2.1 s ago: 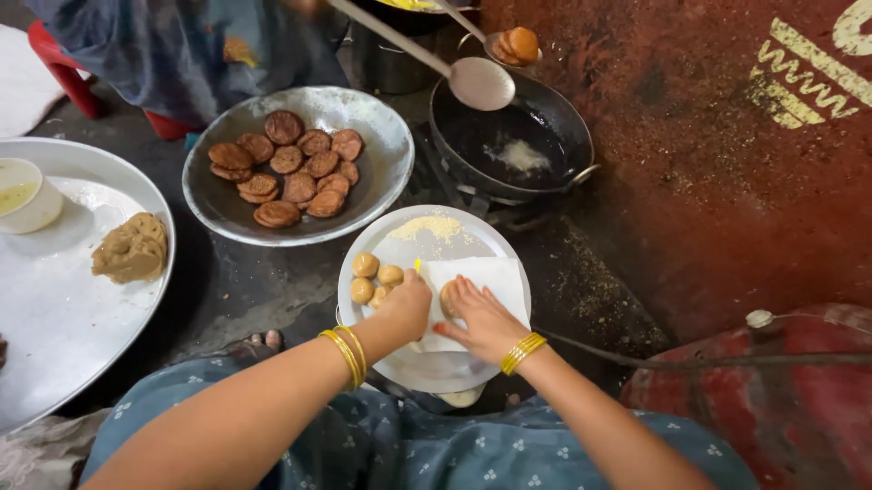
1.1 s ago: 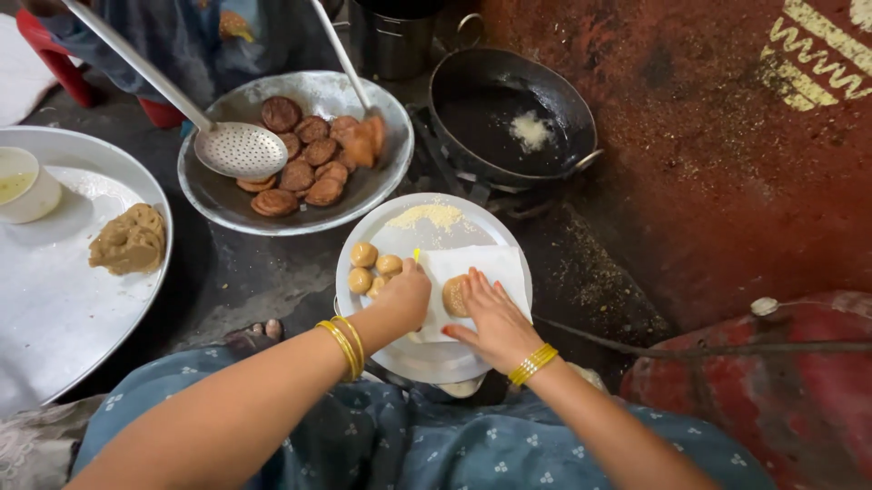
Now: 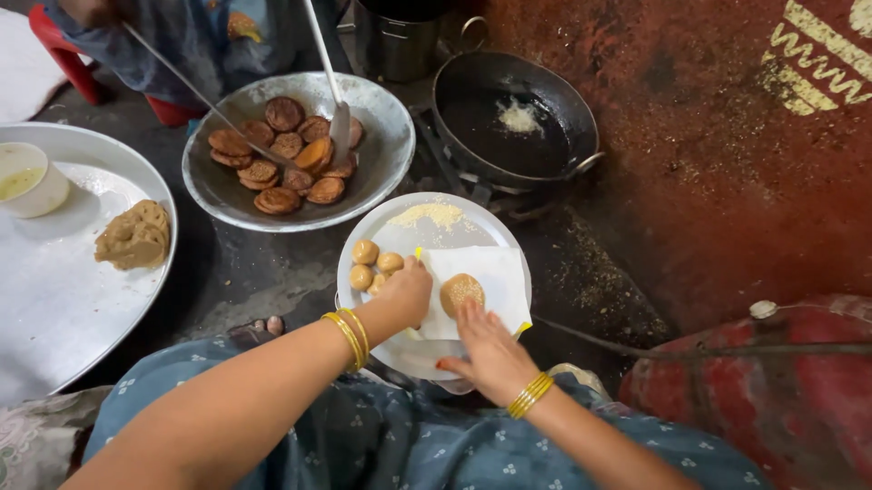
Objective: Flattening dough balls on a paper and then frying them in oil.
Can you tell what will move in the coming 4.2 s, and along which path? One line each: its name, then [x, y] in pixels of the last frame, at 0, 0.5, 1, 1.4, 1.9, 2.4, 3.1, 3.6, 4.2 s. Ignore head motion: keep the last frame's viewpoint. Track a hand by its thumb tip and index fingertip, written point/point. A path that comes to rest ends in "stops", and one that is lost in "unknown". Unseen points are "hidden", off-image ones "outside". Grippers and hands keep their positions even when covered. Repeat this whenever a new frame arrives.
right hand: [442, 372]/[462, 310] [445, 333]/[467, 275] [422, 377]/[438, 308] [451, 362]/[469, 301] [432, 340]/[446, 292] [428, 353]/[435, 289] [453, 334]/[469, 284] [433, 333]/[452, 275] [438, 386]/[448, 317]

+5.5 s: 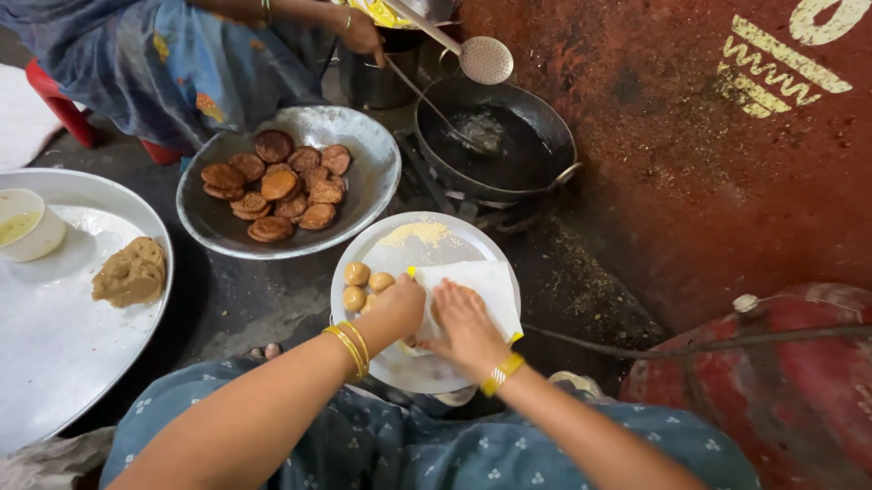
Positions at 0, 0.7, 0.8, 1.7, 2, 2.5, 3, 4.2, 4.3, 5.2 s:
dough ball: [459, 304] [463, 299] [460, 298] [453, 302] [447, 307] [445, 299] hidden hidden [471, 160] [471, 160]
dough ball: [356, 274] [356, 274] [356, 274] [356, 274] [356, 274] [356, 274] [356, 274] [356, 274] [356, 274] [386, 301]
white paper sheet with yellow corners: [465, 304] [465, 304] [465, 304] [465, 304] [465, 304] [457, 289] [475, 304] [486, 295] stops
left hand: [407, 343]/[407, 305] [405, 340]/[406, 290] [403, 341]/[403, 289] [409, 340]/[407, 290] [402, 338]/[401, 297] [429, 299]/[405, 291] [481, 277]/[482, 277] [383, 248]/[368, 240] [378, 235]/[365, 235] [352, 216]/[402, 210]
right hand: [421, 342]/[444, 287] [447, 361]/[469, 308] [449, 354]/[472, 299] [449, 351]/[458, 297] [437, 370]/[440, 311] [471, 298]/[467, 285] [492, 289]/[476, 291] [481, 179]/[477, 172] [445, 226]/[442, 219] [365, 301]/[361, 240]

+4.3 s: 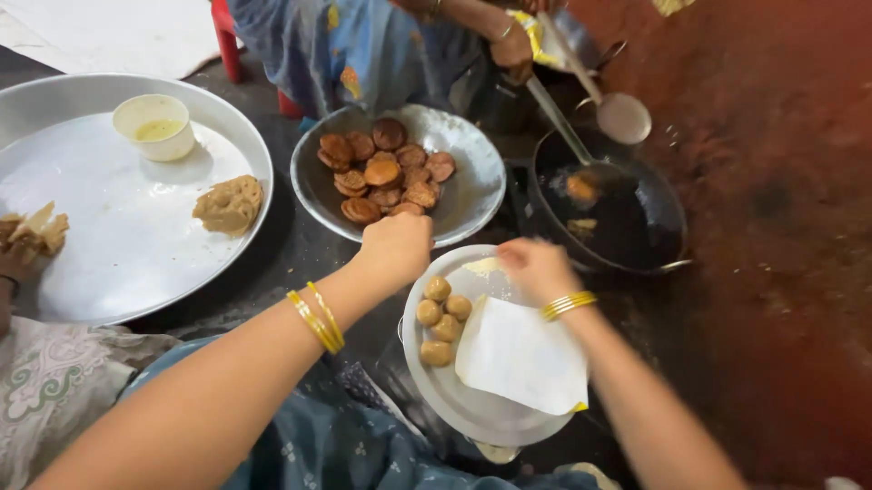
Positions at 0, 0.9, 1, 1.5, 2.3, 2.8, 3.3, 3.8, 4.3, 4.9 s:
dough ball: [436, 289] [422, 332] [420, 340] [463, 369] [493, 265] [504, 282] [475, 360] [463, 351] [470, 364] [479, 361]
white paper sheet with yellow corners: [523, 354] [523, 354] [523, 354] [523, 354] [492, 352] [496, 358] [479, 367] [492, 362] [521, 360] [521, 360]
left hand: [433, 246]/[420, 241] [417, 221]/[469, 232] [422, 231]/[489, 261] [479, 288]/[521, 332] [448, 320]/[456, 304] [455, 327]/[467, 314] [449, 335]/[460, 303] [440, 339]/[455, 314] [435, 348]/[456, 307] [434, 355]/[456, 291]
right hand: [503, 260]/[502, 251] [401, 329]/[419, 257] [408, 350]/[435, 272] [448, 392]/[496, 322] [503, 267]/[499, 251] [519, 294]/[509, 276] [475, 366]/[482, 340] [428, 425]/[465, 344] [471, 365]/[467, 342] [449, 412]/[485, 351]

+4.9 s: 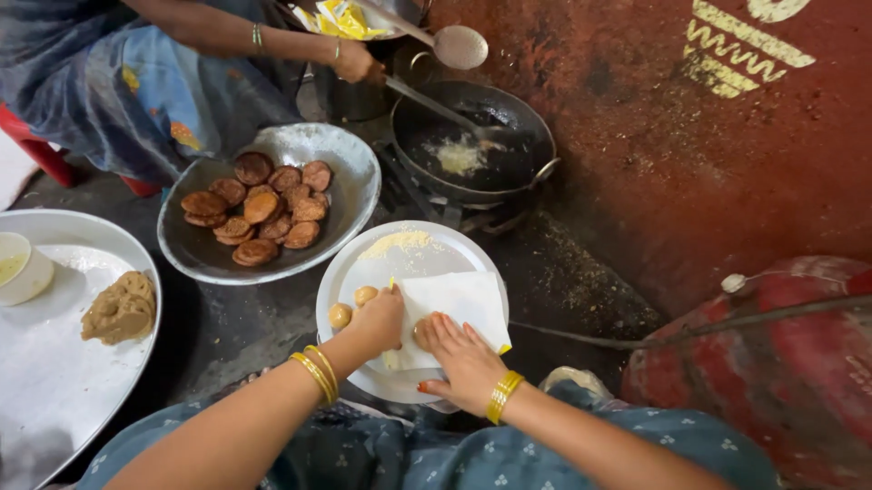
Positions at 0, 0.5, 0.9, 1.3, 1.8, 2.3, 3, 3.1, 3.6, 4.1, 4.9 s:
dough ball: [428, 333] [437, 316] [438, 310] [437, 314] [435, 312] [441, 315] [438, 314] [436, 315] [439, 315] [436, 317] [431, 319]
left hand: [397, 349]/[391, 286] [402, 348]/[394, 288] [406, 347]/[392, 289] [401, 347]/[401, 278] [403, 348]/[424, 263] [404, 347]/[421, 265] stops
right hand: [423, 388]/[431, 323] [415, 380]/[428, 312] [406, 392]/[416, 322] [429, 377]/[445, 312] [424, 350]/[436, 294] [422, 410]/[433, 332] [422, 361]/[442, 301] [419, 356]/[433, 301] [411, 405]/[412, 336] [438, 384]/[442, 324] [417, 361]/[421, 303]

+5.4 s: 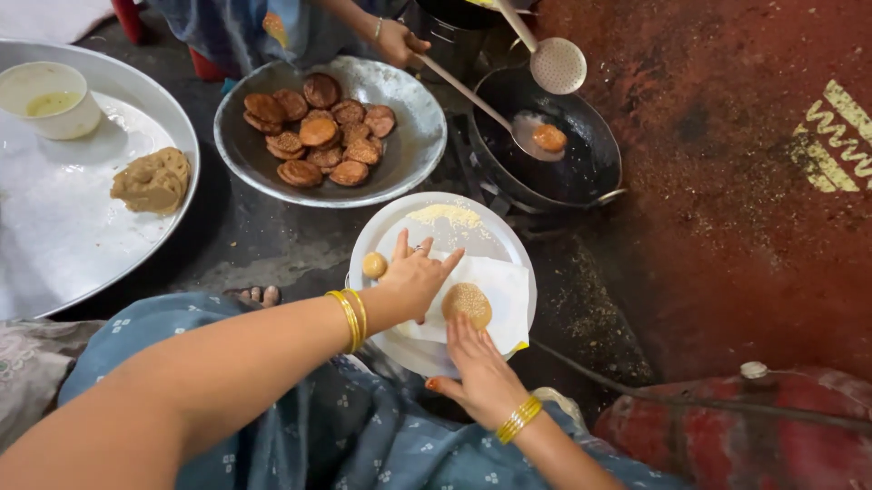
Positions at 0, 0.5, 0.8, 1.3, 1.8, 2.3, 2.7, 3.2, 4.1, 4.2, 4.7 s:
left hand: [415, 319]/[459, 245] [418, 322]/[462, 246] [420, 321]/[464, 246] [417, 320]/[462, 246] [419, 322]/[463, 246] [421, 322]/[465, 246] [420, 320]/[466, 246] [422, 321]/[465, 247] [418, 321]/[463, 245] [419, 319]/[465, 244] [427, 265]/[440, 249]
right hand: [429, 384]/[450, 321] [450, 347]/[479, 293] [450, 326]/[480, 279] [418, 356]/[437, 299] [433, 394]/[455, 333] [466, 354]/[494, 305] [423, 360]/[454, 301] [433, 329]/[459, 282] [457, 350]/[481, 299] [454, 341]/[481, 289] [445, 329]/[477, 279]

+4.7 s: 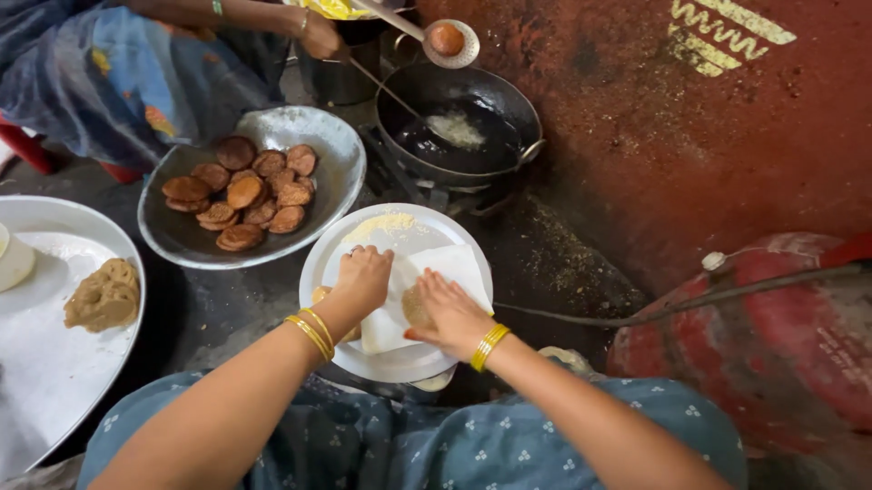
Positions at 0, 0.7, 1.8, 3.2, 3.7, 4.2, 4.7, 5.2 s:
dough ball: [420, 305] [492, 300] [495, 319] [493, 163] [466, 173] [448, 141] stops
dough ball: [320, 295] [320, 295] [320, 295] [320, 295] [320, 295] [320, 295] [348, 285] hidden
left hand: [375, 281]/[383, 261] [371, 270]/[372, 265] [362, 263]/[363, 262] [388, 283]/[374, 273] [371, 267]/[358, 243] [346, 221]/[334, 215] [348, 218]/[350, 215] [339, 221]/[378, 205]
right hand: [405, 334]/[423, 277] [437, 328]/[439, 326] [450, 317]/[446, 307] [502, 165]/[494, 163] [478, 175]/[477, 173] [374, 267]/[372, 254] [350, 279]/[355, 274] [336, 267]/[322, 216]

